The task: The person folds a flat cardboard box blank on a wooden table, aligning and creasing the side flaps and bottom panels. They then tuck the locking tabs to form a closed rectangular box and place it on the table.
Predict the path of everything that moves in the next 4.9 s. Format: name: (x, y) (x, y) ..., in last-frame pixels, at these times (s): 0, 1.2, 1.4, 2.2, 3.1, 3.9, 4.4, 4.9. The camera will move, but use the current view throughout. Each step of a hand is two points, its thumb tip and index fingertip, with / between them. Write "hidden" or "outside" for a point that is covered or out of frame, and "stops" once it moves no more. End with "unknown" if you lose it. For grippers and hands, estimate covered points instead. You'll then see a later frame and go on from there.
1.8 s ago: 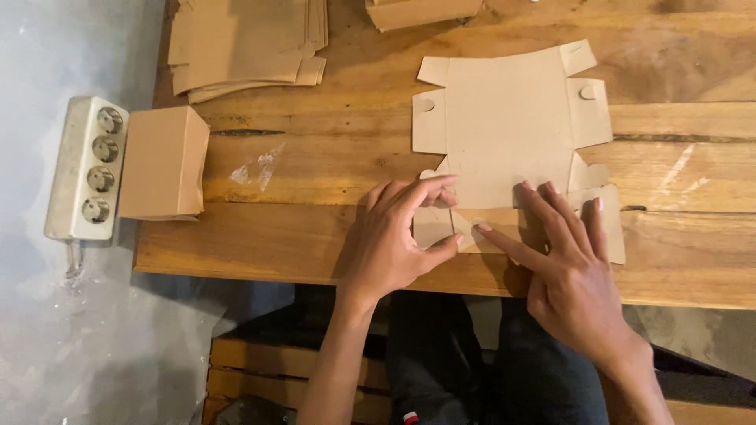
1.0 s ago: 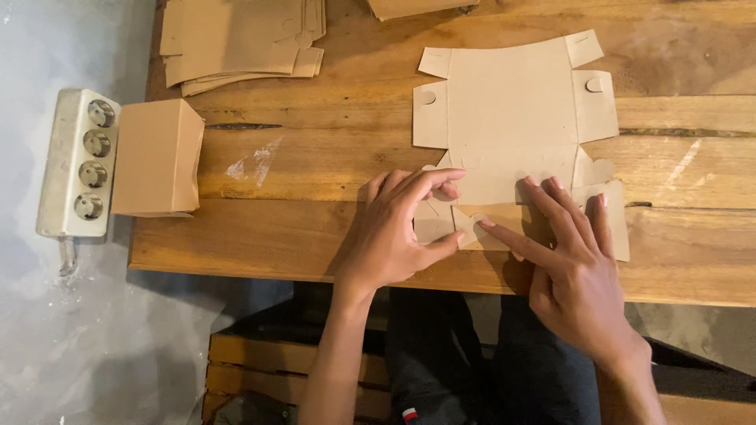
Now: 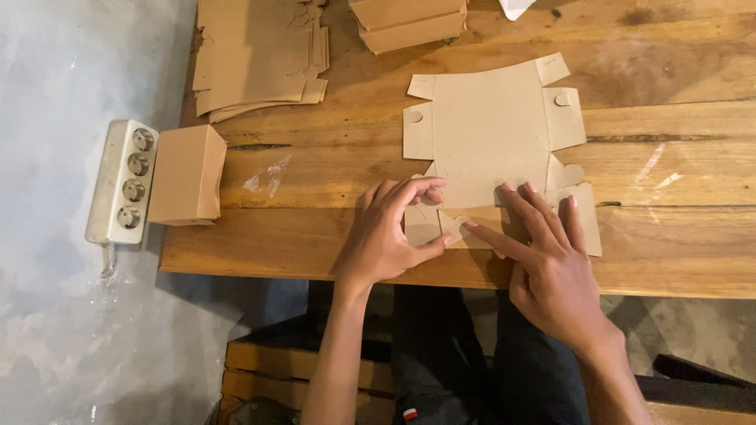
brown cardboard box blank: (493, 157) (515, 212) (519, 245) (499, 195) (495, 203) (496, 201) (493, 198) (490, 199)
left hand: (447, 239)/(445, 185) (576, 310)/(611, 313) (641, 344)/(642, 300) (514, 248)/(517, 173) (508, 244)/(499, 158) (517, 240)/(500, 156) stops
right hand: (531, 260)/(471, 221) (661, 228)/(662, 192) (648, 214)/(640, 181) (640, 173)/(581, 142) (514, 223)/(512, 171) (523, 266)/(515, 216) (520, 208)/(516, 161) (522, 197)/(522, 149)

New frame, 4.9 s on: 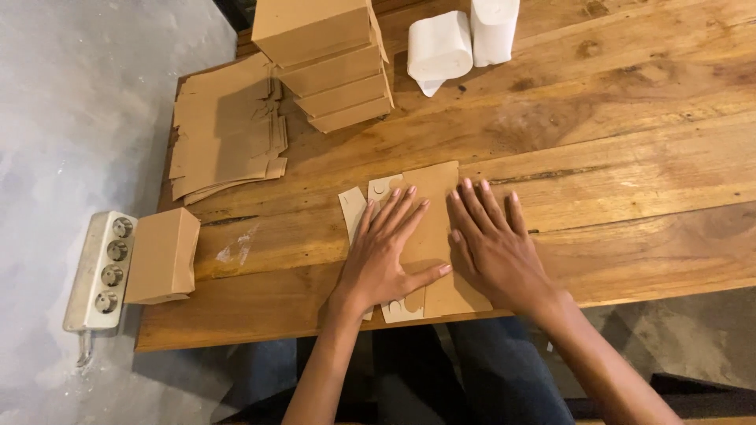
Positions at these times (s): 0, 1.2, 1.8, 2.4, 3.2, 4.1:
brown cardboard box blank: (428, 242) (424, 242) (427, 243) (424, 244) (441, 242) (459, 254)
left hand: (450, 276)/(427, 205) (407, 222)/(372, 199) (398, 223)/(370, 197) (408, 244)/(382, 223) (442, 210)/(427, 177) (501, 248)/(523, 220)
right hand: (454, 238)/(447, 197) (451, 233)/(448, 197) (455, 234)/(453, 198) (454, 236)/(454, 199) (462, 228)/(456, 195) (631, 215)/(598, 177)

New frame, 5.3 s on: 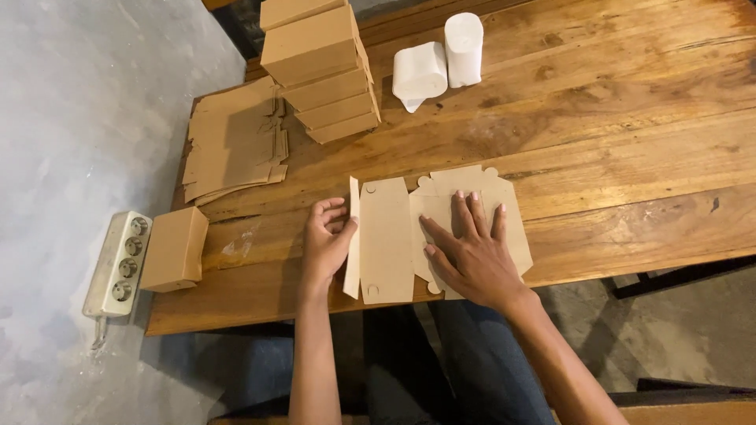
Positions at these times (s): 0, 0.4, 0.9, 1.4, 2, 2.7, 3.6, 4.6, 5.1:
brown cardboard box blank: (425, 236) (447, 234) (456, 236) (453, 233) (448, 234) (453, 234) stops
left hand: (358, 221)/(337, 201) (383, 199)/(396, 187) (435, 242)/(434, 220) (440, 284)/(445, 251) (433, 247)/(424, 220) (413, 399)/(428, 341) (449, 241)/(427, 196) (466, 323)/(432, 250) (454, 258)/(422, 206)
right hand: (428, 249)/(422, 220) (440, 254)/(438, 209) (481, 222)/(472, 192) (444, 253)/(443, 215) (442, 252)/(444, 216) (443, 252)/(444, 215) (456, 247)/(449, 211) stops

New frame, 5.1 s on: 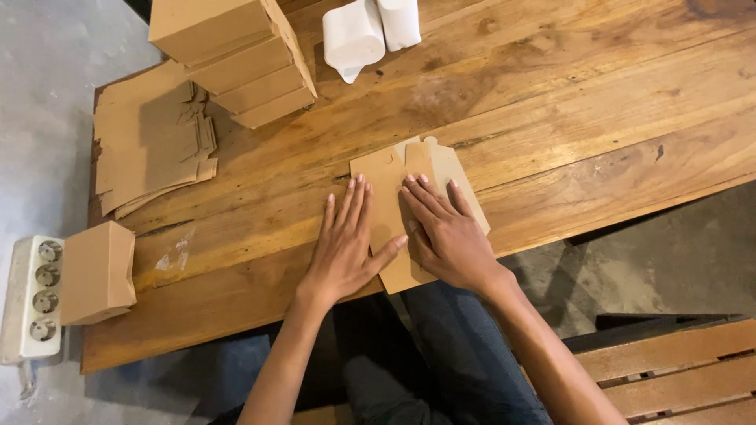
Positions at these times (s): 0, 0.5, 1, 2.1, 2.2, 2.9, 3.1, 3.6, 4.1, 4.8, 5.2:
brown cardboard box blank: (409, 215) (409, 212) (409, 214) (409, 213) (409, 211) (410, 213) (407, 210) (406, 201) stops
left hand: (409, 241)/(370, 187) (427, 283)/(382, 216) (422, 292)/(386, 225) (445, 301)/(399, 230) (431, 275)/(386, 213) (412, 259)/(377, 199) (423, 280)/(387, 215) (419, 234)/(377, 183) (435, 264)/(389, 188) (448, 238)/(398, 182) (444, 227)/(398, 174)
right hand: (411, 226)/(399, 188) (413, 226)/(400, 187) (411, 225)/(401, 188) (433, 210)/(422, 176) (435, 213)/(421, 177) (426, 210)/(419, 180) (425, 206)/(418, 175) (430, 198)/(415, 178) (439, 193)/(427, 168) (458, 188)/(445, 163) (458, 183)/(449, 156)

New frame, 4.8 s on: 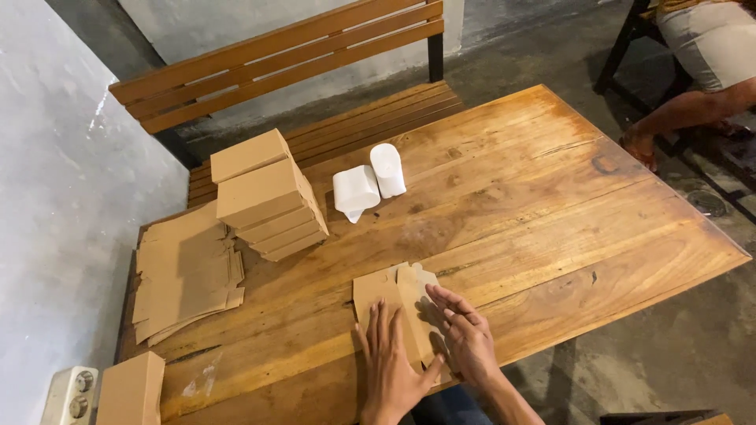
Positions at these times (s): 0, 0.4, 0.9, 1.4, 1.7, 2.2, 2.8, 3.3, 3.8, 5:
brown cardboard box blank: (404, 321) (404, 320) (383, 335) (369, 338) (375, 334) (376, 327) (374, 325) (368, 311) (370, 311) (380, 343)
left hand: (442, 353)/(398, 307) (439, 342)/(398, 298) (343, 354)/(307, 305) (427, 383)/(405, 326) (426, 386)/(403, 328) (420, 374)/(409, 347) (398, 342)/(402, 342) (401, 323)/(407, 325) (406, 323)/(410, 325) (412, 402)/(414, 401)
right hand: (446, 311)/(434, 290) (446, 310)/(437, 286) (442, 314)/(433, 293) (429, 318)/(417, 307) (459, 313)/(446, 302) (473, 345)/(461, 321) (441, 346)/(435, 339) (420, 329)/(425, 322) (420, 329)/(428, 328) (463, 303)/(437, 299)

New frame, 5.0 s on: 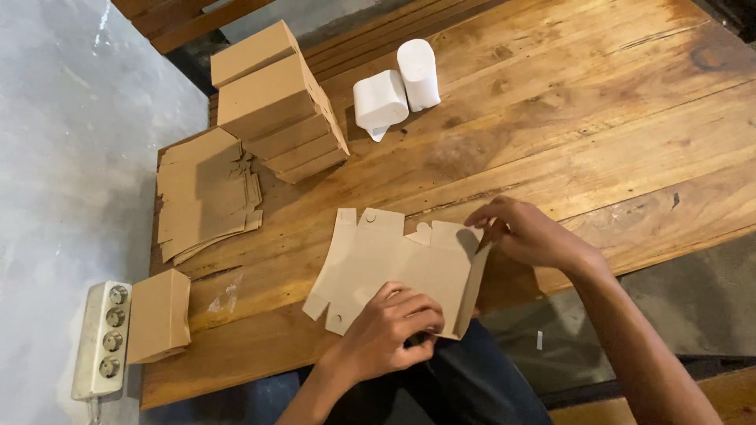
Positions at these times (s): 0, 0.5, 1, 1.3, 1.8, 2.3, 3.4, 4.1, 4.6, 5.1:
brown cardboard box blank: (399, 269) (386, 249) (404, 243) (402, 240) (411, 248) (427, 242) (430, 243) (430, 240) (429, 241) (420, 238)
left hand: (433, 331)/(436, 330) (350, 315)/(355, 301) (406, 343)/(412, 320) (394, 332)/(400, 328) (373, 311)/(368, 305) (368, 292)/(362, 286) (387, 302)/(383, 268) (385, 304)/(380, 276) stops
right hand: (500, 229)/(468, 225) (478, 302)/(462, 291) (434, 334)/(421, 302) (426, 336)/(412, 300) (412, 319)/(409, 314) (412, 267)/(409, 278) (404, 268)/(402, 281) (405, 269)/(401, 283) (404, 277)/(399, 287) (396, 287)/(393, 292)

